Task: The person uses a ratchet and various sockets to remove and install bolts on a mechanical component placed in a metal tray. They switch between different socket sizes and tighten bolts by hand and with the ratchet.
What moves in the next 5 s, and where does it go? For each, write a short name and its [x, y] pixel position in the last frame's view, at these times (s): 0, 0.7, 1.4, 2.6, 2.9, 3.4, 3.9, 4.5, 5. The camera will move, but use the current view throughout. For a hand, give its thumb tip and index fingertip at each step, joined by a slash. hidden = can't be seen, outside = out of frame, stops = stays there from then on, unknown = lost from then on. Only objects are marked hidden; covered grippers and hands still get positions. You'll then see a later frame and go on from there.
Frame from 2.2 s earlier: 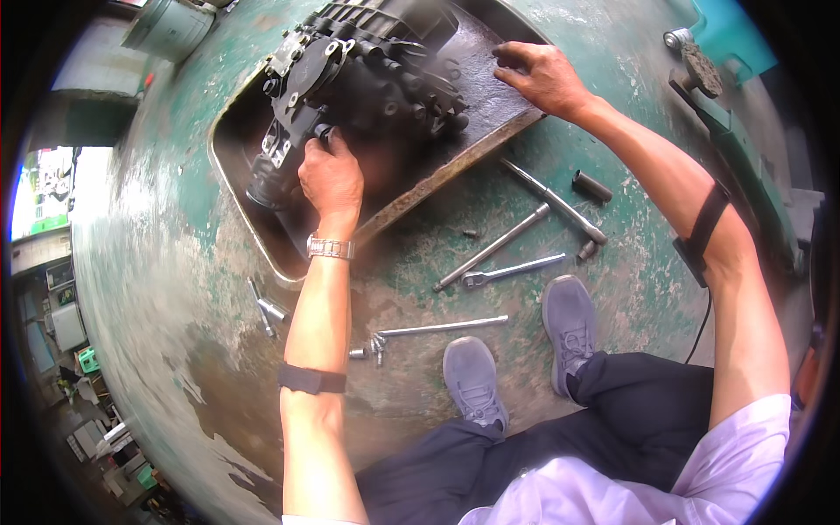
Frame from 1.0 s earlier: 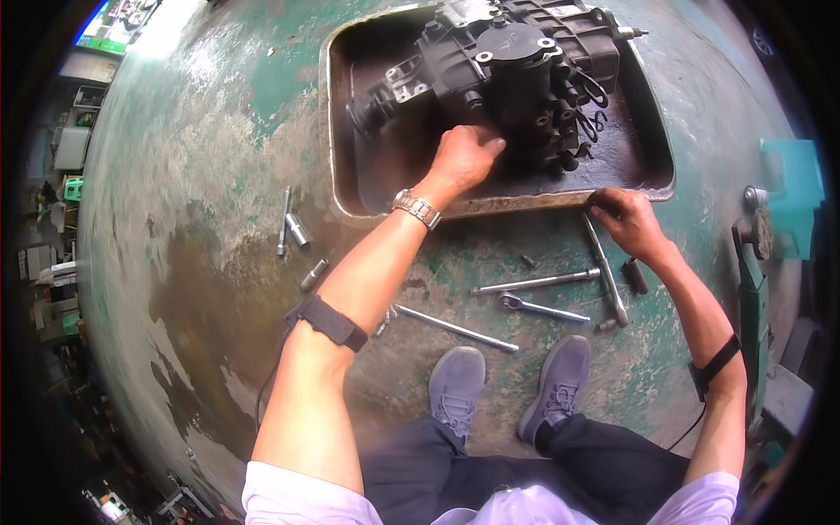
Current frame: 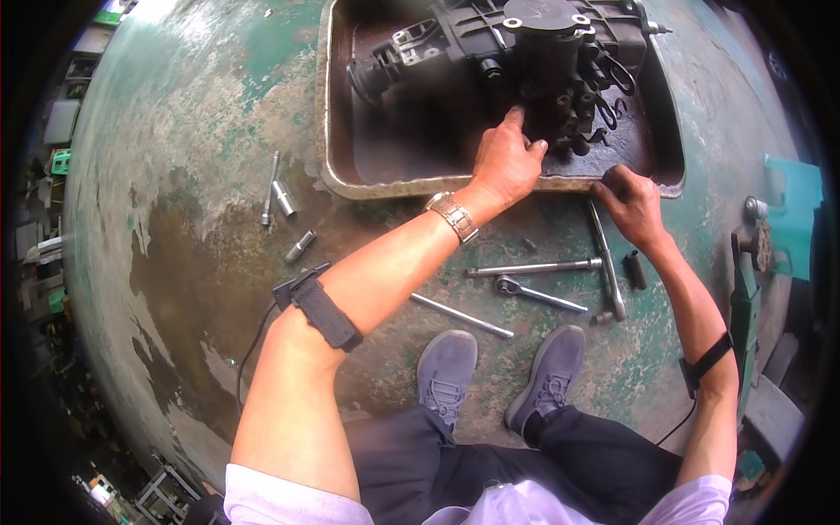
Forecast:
small chrome ratchet: [541, 297] [541, 297] [530, 292] [520, 301] [520, 301] [521, 301] [570, 296] [645, 300] [635, 284]
left hand: [541, 145]/[515, 107] [515, 146]/[507, 139] [477, 136]/[472, 140] [481, 136]/[475, 142] [481, 136]/[474, 140] [481, 135]/[474, 141] [507, 151]/[500, 147] [498, 150]/[491, 145] [498, 153]/[491, 149]
right hand: [599, 187]/[610, 186] [579, 227]/[588, 220] [544, 301]/[543, 296] [532, 311]/[534, 301] [527, 309]/[531, 303] [530, 305]/[532, 305] [583, 304]/[592, 297] [643, 316]/[650, 319] [634, 296]/[640, 297]

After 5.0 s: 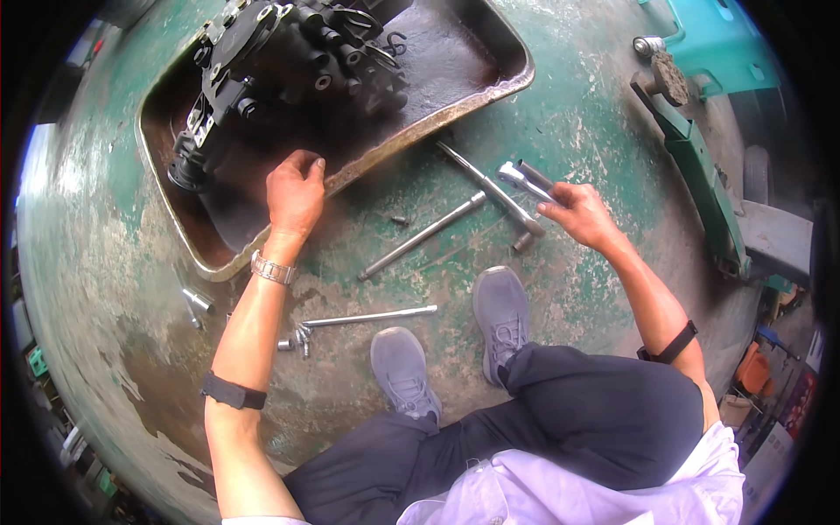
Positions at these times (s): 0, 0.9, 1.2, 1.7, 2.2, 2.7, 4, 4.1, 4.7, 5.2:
small chrome ratchet: [538, 193] [457, 254] stops
long ratchet with short socket: [493, 188] [493, 188] [487, 185] [542, 191] [520, 97] [417, 108] [345, 61] [344, 62] [366, 116] [360, 91]
left hand: [320, 159]/[315, 159] [321, 158]/[317, 160] [313, 151]/[313, 156] [276, 139]/[286, 148] [344, 130]/[352, 149] [324, 129]/[330, 138] [274, 105]/[285, 116] [275, 104]/[285, 116] [294, 129]/[301, 139] [287, 113]/[301, 120]
right hand: [542, 205]/[552, 202] [504, 199]/[506, 183] [502, 200]/[510, 191] [553, 209]/[552, 197] [507, 91]/[501, 99] [439, 86]/[421, 91] [424, 6]/[409, 9] [426, 6]/[410, 11] [455, 66]/[441, 75] [445, 36]/[432, 44]

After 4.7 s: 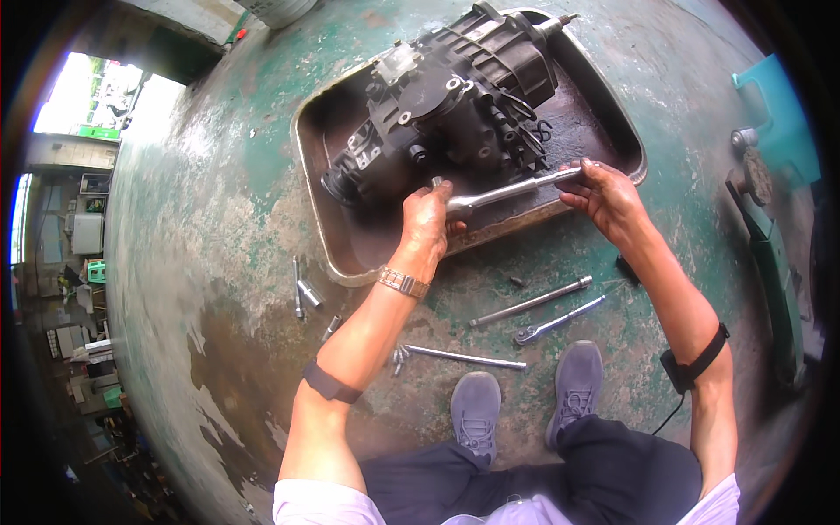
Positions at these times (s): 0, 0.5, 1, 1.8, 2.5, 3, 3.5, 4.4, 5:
long ratchet with short socket: [517, 190] [515, 168] [596, 254] [633, 311] [607, 314] [616, 327] stops
wide chrome deep socket: [310, 294] [310, 294] [310, 294] [310, 294] [283, 277] [493, 269] [458, 193] [443, 179] [447, 183]
left hand: [450, 182]/[453, 191] [445, 165]/[455, 174] [572, 266]/[559, 267] [310, 294]/[305, 307] [279, 277]/[291, 282] [488, 278]/[478, 268] [450, 191]/[456, 199] [440, 178]/[443, 186] [441, 178]/[447, 186]
right hand: [585, 157]/[573, 162] [580, 128]/[569, 133] [620, 220]/[609, 222] [630, 319]/[632, 313] [604, 291]/[604, 285] [511, 271]/[504, 258] [465, 202]/[464, 219] [445, 190]/[444, 207] [443, 203]/[446, 211]

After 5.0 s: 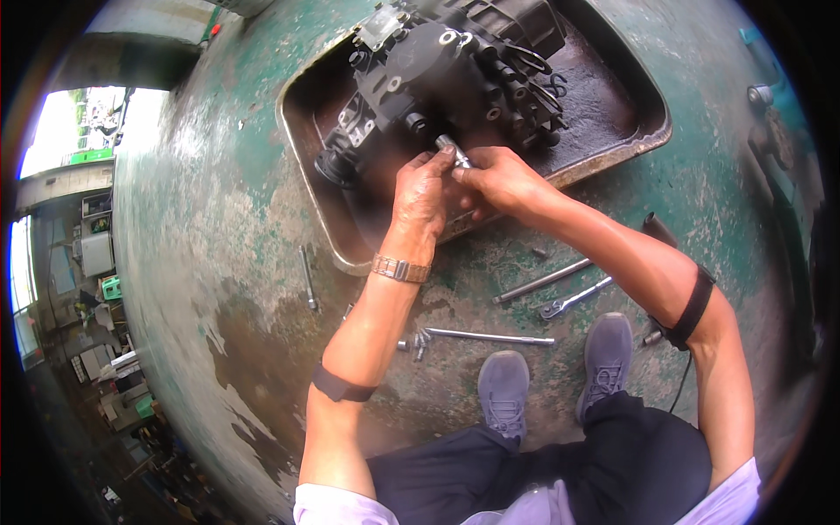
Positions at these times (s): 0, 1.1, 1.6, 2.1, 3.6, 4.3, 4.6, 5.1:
wide chrome deep socket: [453, 152] [480, 212] [543, 300] [501, 284] [513, 283] stops
slim chrome deep socket: [351, 316] [351, 316] [351, 316] [334, 297] [447, 153] [448, 150] [459, 160] [481, 300]
left hand: [446, 147]/[453, 155] [385, 187]/[405, 186] [346, 322]/[337, 318] [329, 297]/[337, 298] [440, 147]/[444, 154] [435, 142]/[444, 150] [443, 136]/[453, 148] [496, 277]/[483, 281]
right hand: [451, 175]/[456, 183] [510, 233]/[496, 228] [559, 306]/[555, 303] [513, 288]/[510, 273] [454, 175]/[460, 192] [451, 157]/[457, 182] [455, 171]/[467, 183] [575, 294]/[574, 282]

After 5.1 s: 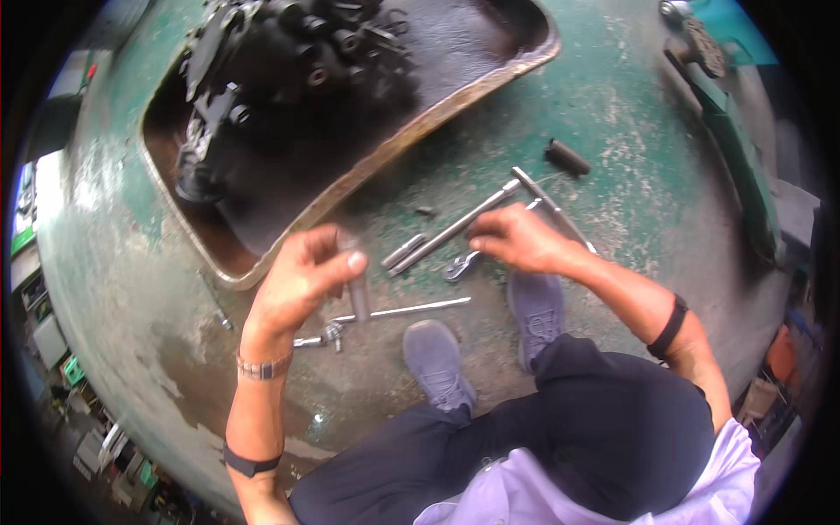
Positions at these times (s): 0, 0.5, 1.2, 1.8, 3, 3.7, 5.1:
wide chrome deep socket: [404, 251] [404, 251] [402, 259] [429, 251] [306, 140] stops
slim chrome deep socket: [357, 289] [365, 275] [371, 261] [400, 256] [285, 223] stops
left hand: [364, 260]/[356, 266] [375, 279]/[358, 283] [384, 264]/[375, 259] [433, 271]/[426, 251] [290, 191]/[290, 196] [292, 192]/[292, 196] [288, 177]/[288, 189]
right hand: [478, 247]/[475, 233] [494, 216]/[490, 206] [424, 253]/[424, 241] [446, 271]/[447, 257] [324, 147]/[333, 162] [315, 149]/[320, 162] [305, 158]/[324, 158]

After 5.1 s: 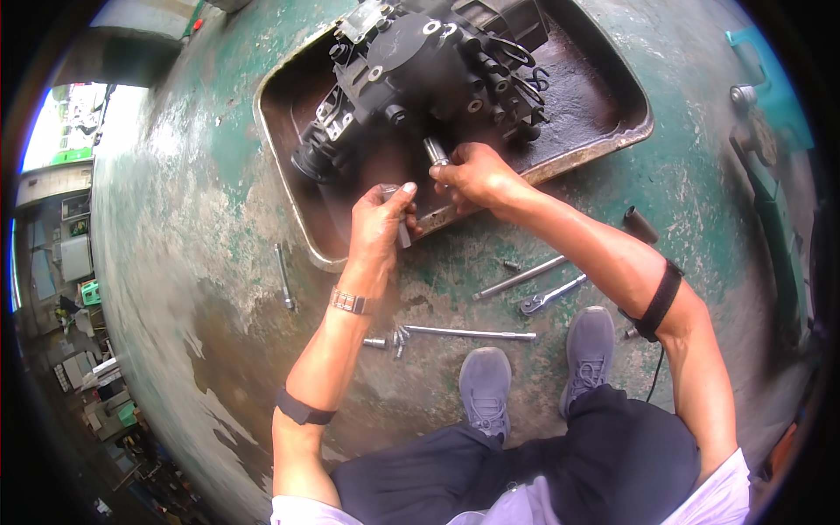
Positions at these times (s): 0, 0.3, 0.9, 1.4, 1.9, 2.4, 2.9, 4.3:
wide chrome deep socket: [437, 155] [436, 160] [432, 172] [437, 175] [427, 168] [431, 174] [427, 162] [416, 151]
slim chrome deep socket: [398, 219] [421, 213] [419, 212] [419, 205] [410, 201] [416, 206] [418, 200] [410, 191]
left hand: [414, 183]/[407, 193] [443, 156]/[437, 167] [447, 159]/[432, 169] [438, 158]/[438, 169] [430, 146]/[429, 156] [435, 151]/[429, 160] [432, 137]/[426, 149] [413, 122]/[413, 139]
right hand: [431, 171]/[443, 176] [434, 190]/[445, 177] [529, 297]/[527, 287] [528, 330]/[527, 323] [534, 323]/[531, 316] [535, 323]/[534, 317] [535, 321]/[533, 314] [537, 315]/[534, 315]

